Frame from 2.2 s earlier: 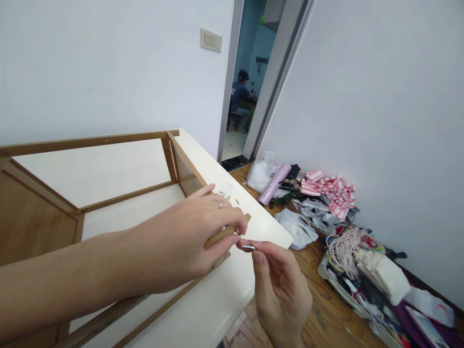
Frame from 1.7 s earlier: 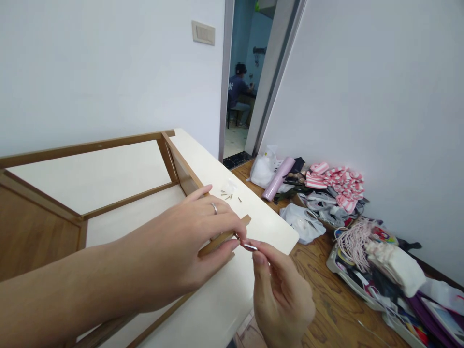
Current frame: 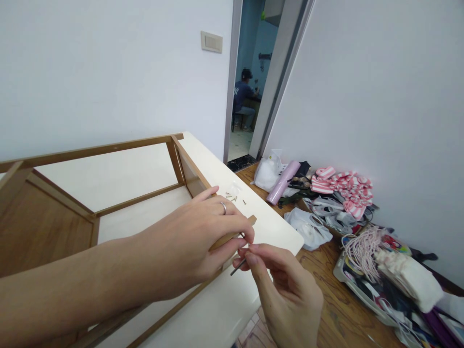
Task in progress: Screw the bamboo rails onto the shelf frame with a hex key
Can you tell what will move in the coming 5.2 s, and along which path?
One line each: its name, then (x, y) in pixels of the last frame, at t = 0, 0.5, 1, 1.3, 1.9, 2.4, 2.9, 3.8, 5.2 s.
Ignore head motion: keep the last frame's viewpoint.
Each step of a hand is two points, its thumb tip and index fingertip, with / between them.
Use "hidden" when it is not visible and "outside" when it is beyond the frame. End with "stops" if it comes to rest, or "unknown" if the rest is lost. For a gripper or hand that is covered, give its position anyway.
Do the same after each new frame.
silver hex key: (239, 266) (245, 265) (264, 237) (264, 238) (247, 256) (236, 267) (264, 235) (250, 245) (250, 246)
bamboo shelf frame: (102, 227) (95, 231) (90, 231) (91, 232) (91, 231) (88, 232) (84, 234) (86, 233) (69, 236)
left hand: (237, 236)/(244, 250) (237, 236)/(246, 248) (238, 237)/(248, 244) (238, 236)/(247, 244) (235, 238)/(251, 234) (234, 223)/(243, 231) (233, 240)/(239, 232) (231, 241)/(237, 229) (236, 240)/(238, 233)
right hand: (250, 254)/(247, 251) (248, 259)/(246, 248) (259, 238)/(260, 229) (255, 244)/(260, 233) (247, 253)/(249, 244) (237, 265)/(238, 258) (261, 232)/(267, 218) (252, 249)/(245, 247) (227, 272)/(224, 257)

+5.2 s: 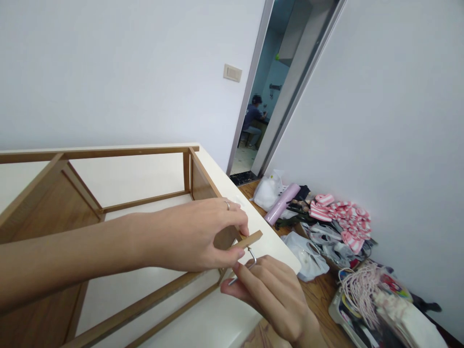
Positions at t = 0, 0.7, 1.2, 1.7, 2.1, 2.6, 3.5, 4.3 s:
silver hex key: (254, 258) (256, 256) (258, 255) (251, 259) (242, 267) (252, 254) (247, 261) (257, 257)
left hand: (244, 250)/(244, 244) (239, 247)/(234, 234) (233, 247)/(235, 231) (237, 247)/(236, 231) (239, 245)/(238, 227) (240, 245)/(237, 233) (237, 246)/(235, 230) (241, 246)/(243, 223)
right hand: (231, 281)/(231, 265) (249, 247)/(248, 238) (269, 243)/(263, 240) (245, 264)/(239, 283) (221, 282)/(231, 282) (256, 244)/(266, 238) (231, 269)/(228, 293) (267, 238)/(273, 235)

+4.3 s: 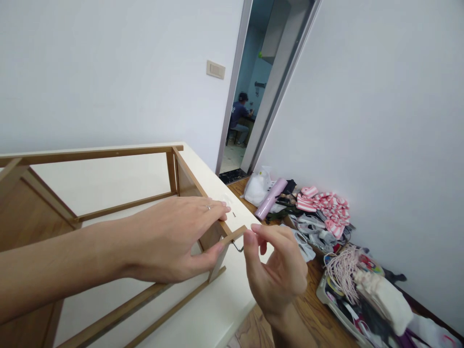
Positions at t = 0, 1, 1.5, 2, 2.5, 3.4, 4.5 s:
silver hex key: (240, 249) (227, 261) (227, 261) (233, 242) (235, 247) (238, 246) (248, 214)
bamboo shelf frame: (86, 227) (87, 226) (86, 227) (80, 229) (71, 232) (76, 230) (77, 234)
right hand: (250, 231)/(254, 227) (209, 272)/(214, 279) (211, 269)/(229, 253) (242, 233)/(240, 248) (246, 230)/(235, 252) (243, 236)/(240, 258) (242, 213)/(245, 210)

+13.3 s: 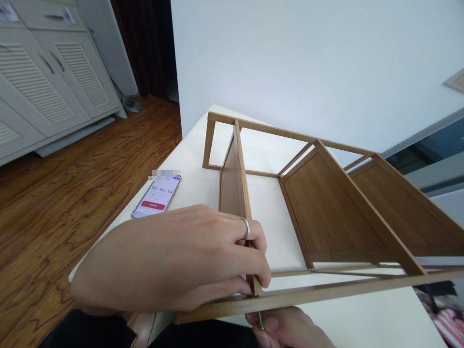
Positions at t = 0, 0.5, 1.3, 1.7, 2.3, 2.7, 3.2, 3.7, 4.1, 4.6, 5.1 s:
silver hex key: hidden hidden outside outside outside (264, 329) outside outside outside (258, 329) (257, 331)
bamboo shelf frame: (326, 208) (325, 208) (338, 224) (340, 228) (346, 232) (349, 239) (356, 246) (360, 248) (359, 249) (361, 249) (366, 254)
small brass screw: hidden hidden (267, 335) (266, 336) (254, 308) (258, 315) stops
left hand: (247, 274)/(252, 291) (246, 277)/(252, 293) (231, 298)/(265, 289) (232, 312)/(264, 296) (229, 297)/(256, 291) (234, 301)/(256, 296) (235, 301)/(257, 292) (236, 299)/(259, 289) (236, 300)/(260, 288) (239, 304)/(259, 289) (247, 316)/(274, 316)

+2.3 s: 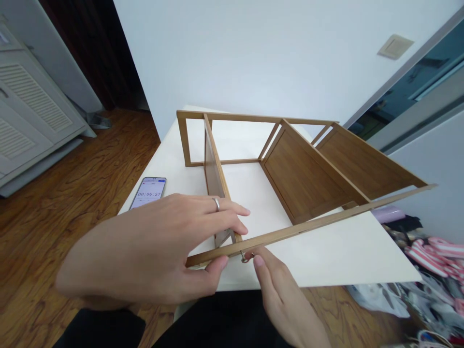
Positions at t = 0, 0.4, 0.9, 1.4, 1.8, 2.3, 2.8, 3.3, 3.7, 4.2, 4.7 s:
silver hex key: (262, 281) (256, 272) (297, 305) (268, 299) (253, 283) (247, 267) stops
bamboo shelf frame: (295, 177) (297, 181) (302, 184) (305, 185) (304, 185) (305, 185) (306, 186) (304, 187) (301, 190) stops
left hand: (218, 249)/(240, 240) (222, 249)/(240, 243) (223, 249)/(240, 240) (224, 248)/(241, 238) (224, 249)/(242, 236) (226, 251)/(242, 238) (232, 255)/(253, 250) (236, 255)/(242, 266) (236, 257)/(236, 268) (236, 253)/(239, 259) (237, 253)/(240, 259)
right hand: (254, 258)/(247, 266) (259, 278)/(251, 270) (314, 329)/(283, 295) (268, 298)/(278, 285) (259, 280)/(251, 279) (252, 278)/(245, 286) (251, 276)/(243, 283) (252, 280)/(243, 287) (246, 282)/(240, 289) (251, 282)/(238, 282) (256, 282)/(241, 276)

